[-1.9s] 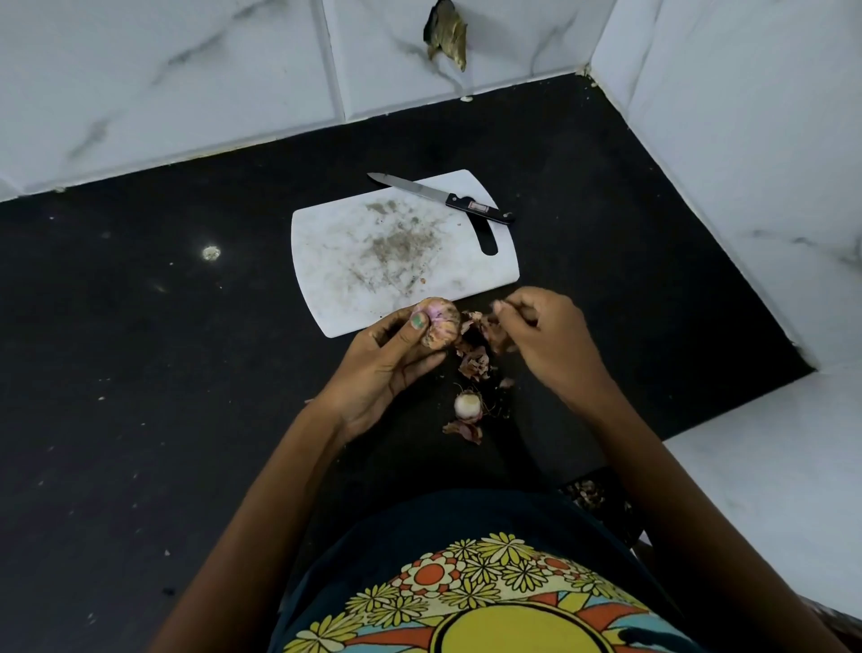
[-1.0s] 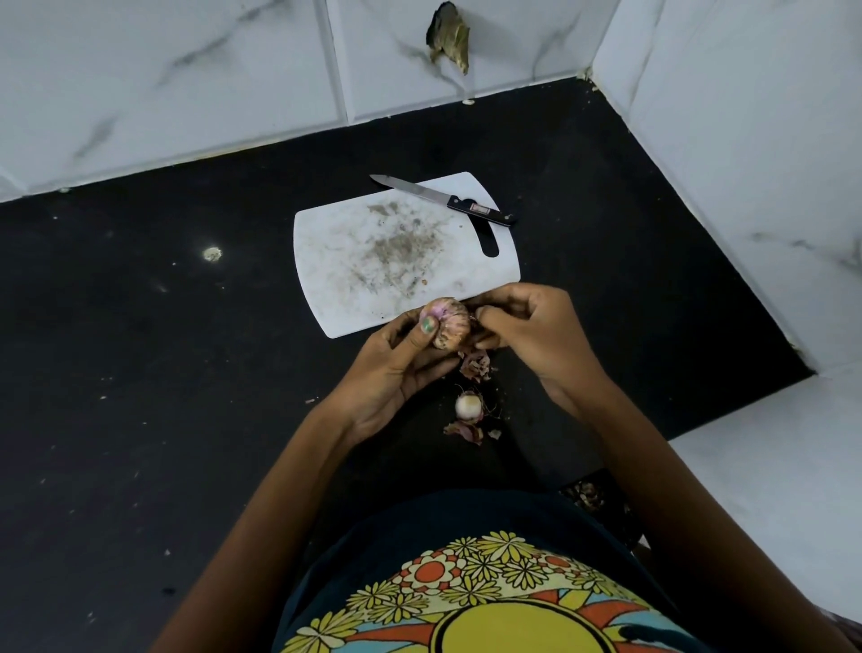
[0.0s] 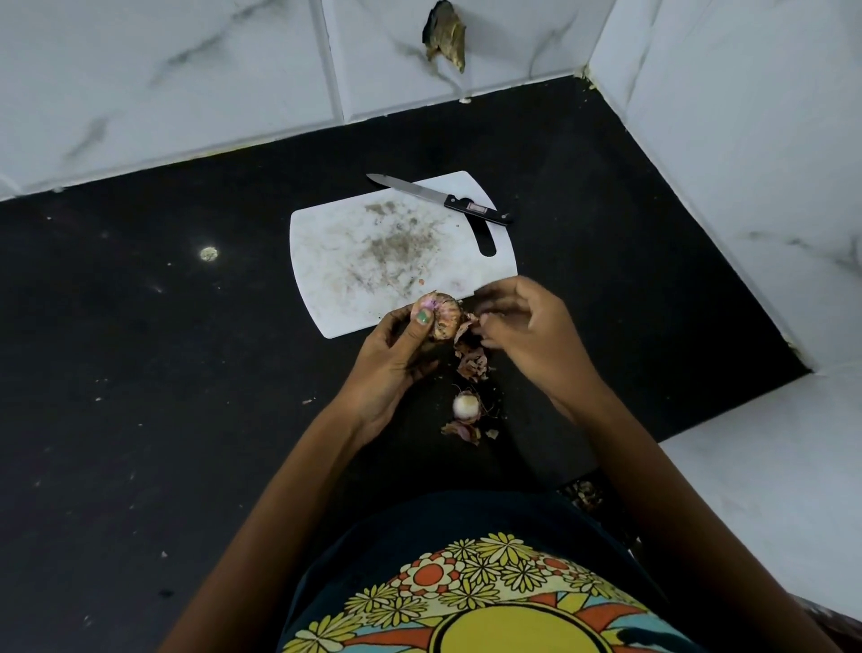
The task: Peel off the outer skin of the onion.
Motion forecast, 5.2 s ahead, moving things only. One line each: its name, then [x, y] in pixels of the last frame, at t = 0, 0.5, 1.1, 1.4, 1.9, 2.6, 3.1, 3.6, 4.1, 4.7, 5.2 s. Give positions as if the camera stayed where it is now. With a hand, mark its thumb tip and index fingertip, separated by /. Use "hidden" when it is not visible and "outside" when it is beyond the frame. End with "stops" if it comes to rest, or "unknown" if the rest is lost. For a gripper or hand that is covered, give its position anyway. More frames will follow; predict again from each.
left hand: [432, 313]/[438, 308] [431, 312]/[450, 311] [427, 316]/[459, 323] [427, 314]/[458, 318] [425, 298]/[467, 311] [424, 308]/[455, 311] [420, 310]/[461, 323] [431, 306]/[459, 315] [440, 301]/[460, 323] [427, 302]/[467, 310] [436, 301]/[452, 296]
right hand: [480, 313]/[474, 299] [462, 318]/[459, 307] [468, 322]/[463, 309] [451, 320]/[460, 310] [467, 307]/[463, 302] [465, 313]/[461, 308] [459, 326]/[461, 317] [448, 328]/[456, 320] [442, 329]/[452, 316] [481, 296]/[474, 314] [451, 312]/[457, 306]

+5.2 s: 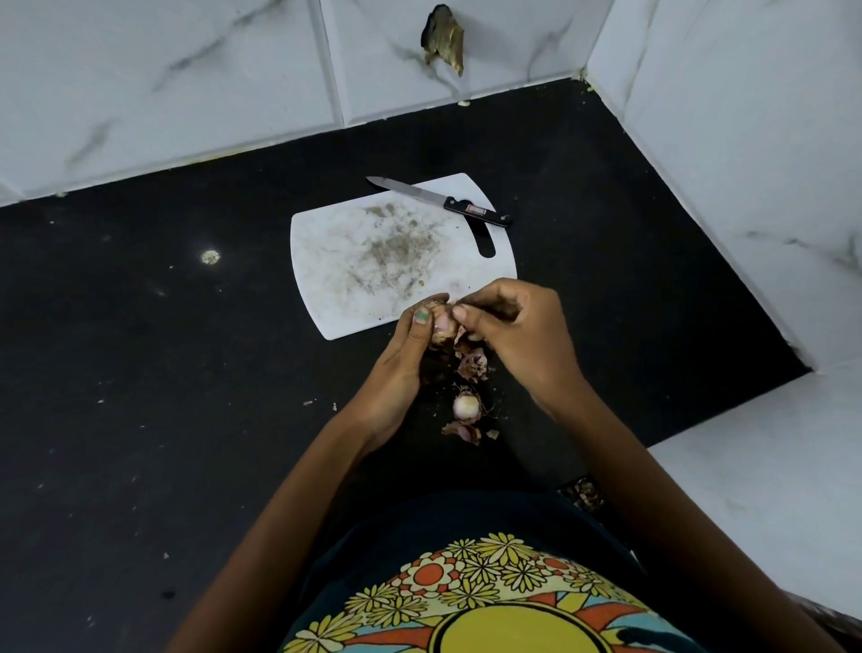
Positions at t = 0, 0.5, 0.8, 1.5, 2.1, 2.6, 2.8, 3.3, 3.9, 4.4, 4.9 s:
small red onion: [439, 323] [427, 321] [430, 325] [431, 323] [430, 328] [430, 328] [423, 324] [420, 323] [419, 322] [424, 323] [431, 325]
left hand: [436, 302]/[452, 296] [417, 300]/[446, 309] [406, 294]/[449, 308] [405, 295]/[443, 304] [408, 298]/[442, 321] [411, 297]/[452, 322] [404, 297]/[449, 320] [403, 295]/[443, 319] [402, 298]/[444, 315] [430, 294]/[449, 316] [417, 299]/[463, 313]
right hand: [451, 312]/[456, 307] [485, 311]/[482, 313] [447, 325]/[437, 294] [441, 335]/[431, 306] [444, 334]/[425, 309] [446, 334]/[432, 310] [442, 332]/[443, 326] [437, 333]/[442, 326] [443, 325]/[444, 319] [446, 323]/[443, 309] [433, 335]/[440, 311]

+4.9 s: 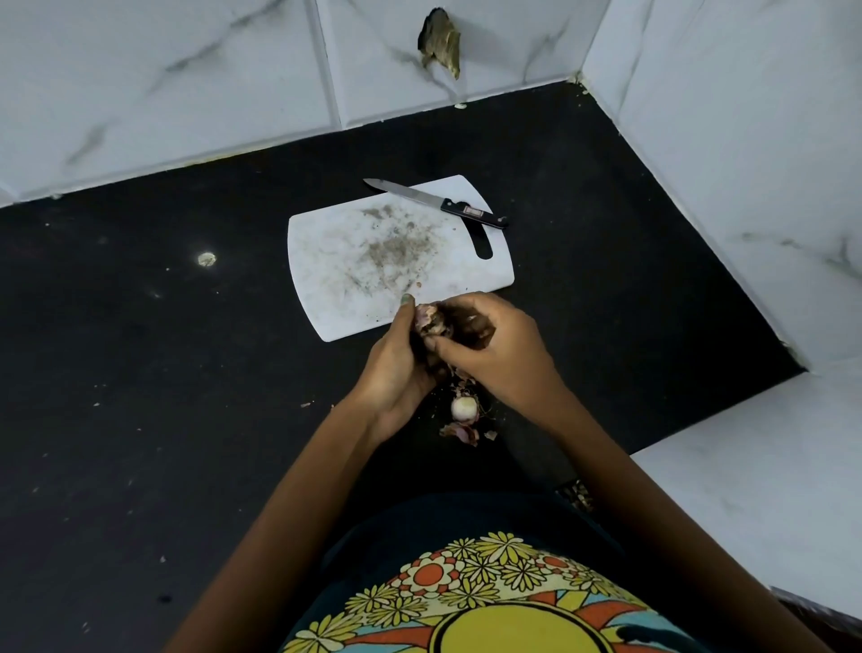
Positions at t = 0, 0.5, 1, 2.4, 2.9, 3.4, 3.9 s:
left hand: [415, 301]/[461, 315] [431, 303]/[445, 309] [436, 301]/[447, 317] [417, 301]/[472, 327] [414, 303]/[466, 335] [411, 303]/[457, 329] [419, 315]/[454, 322]
right hand: [431, 337]/[439, 312] [435, 332]/[439, 316] [439, 333]/[445, 319] [448, 333]/[449, 324] [458, 321]/[451, 322] [452, 318]/[457, 315] [491, 307]/[476, 302]

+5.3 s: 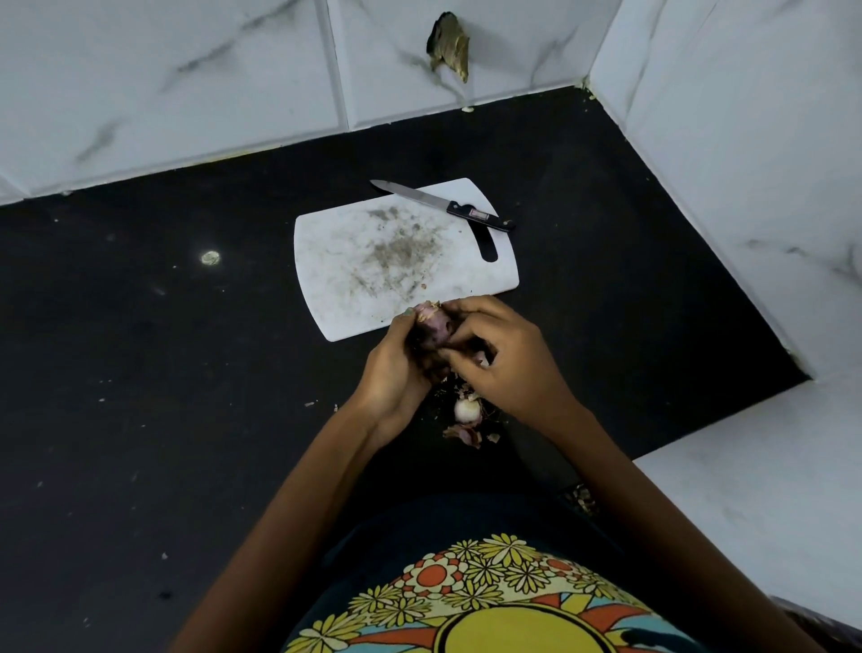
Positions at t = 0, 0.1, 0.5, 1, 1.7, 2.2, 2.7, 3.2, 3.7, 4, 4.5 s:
left hand: [417, 312]/[452, 317] [416, 313]/[449, 321] [427, 308]/[446, 319] [439, 307]/[445, 334] [417, 304]/[457, 332] [414, 293]/[459, 320] [427, 288]/[467, 322] [407, 295]/[466, 327] [414, 301]/[472, 316] [426, 302]/[478, 313] [419, 299]/[472, 311]
right hand: [449, 345]/[453, 342] [451, 328]/[459, 330] [438, 342]/[443, 321] [440, 337]/[447, 326] [477, 309]/[484, 327] [456, 327]/[455, 317] [436, 339]/[446, 327] [478, 314]/[477, 311] [444, 328]/[446, 306] [436, 321]/[450, 310] [433, 332]/[449, 314]

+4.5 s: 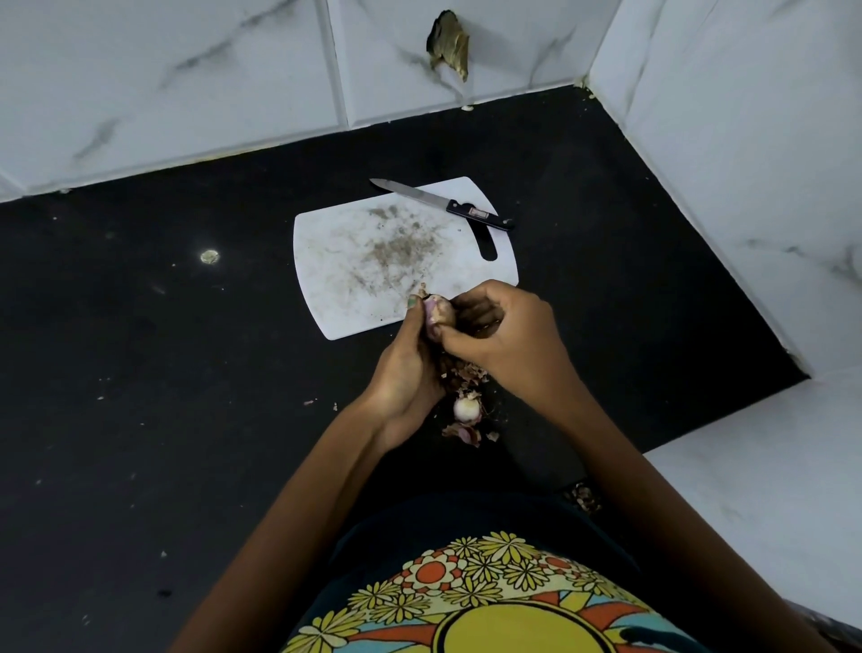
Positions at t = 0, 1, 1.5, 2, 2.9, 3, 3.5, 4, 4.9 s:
right hand: [433, 330]/[449, 312] [467, 312]/[459, 308] [441, 331]/[450, 315] [438, 335]/[452, 314] [467, 314]/[463, 307] [450, 323]/[455, 309] [485, 318]/[480, 313] [436, 322]/[447, 305] [462, 322]/[462, 311]

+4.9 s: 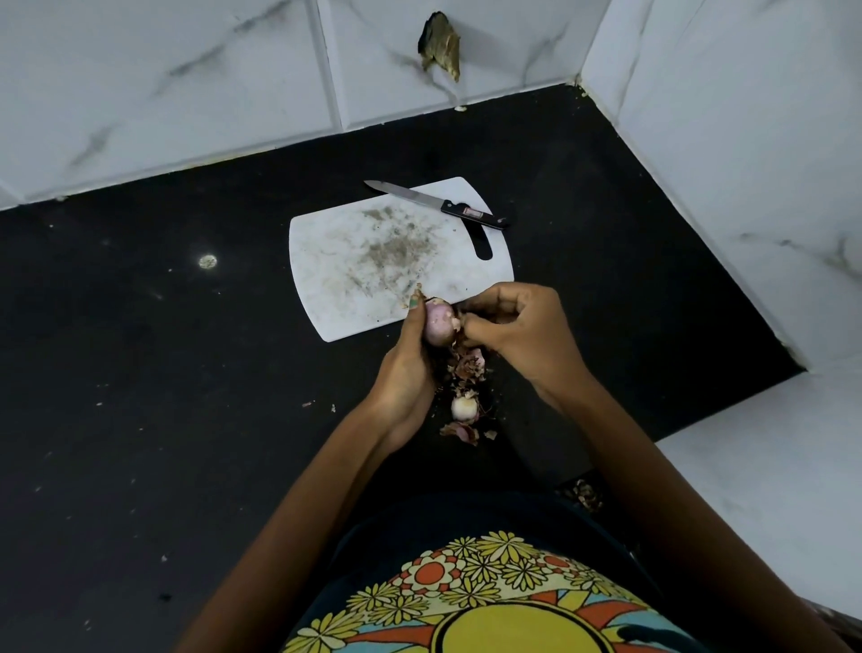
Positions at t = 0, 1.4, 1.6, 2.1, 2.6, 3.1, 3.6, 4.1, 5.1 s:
left hand: [423, 304]/[469, 316] [409, 293]/[454, 311] [413, 292]/[453, 310] [425, 286]/[447, 303] [424, 290]/[441, 303] [408, 306]/[462, 327] [405, 296]/[463, 323] [415, 294]/[467, 319] [426, 292]/[476, 322]
right hand: [456, 321]/[457, 311] [505, 305]/[493, 332] [485, 294]/[486, 325] [439, 334]/[448, 318] [437, 329]/[451, 316] [482, 286]/[486, 329] [487, 290]/[479, 307] [464, 299]/[460, 291] [456, 292]/[458, 307]

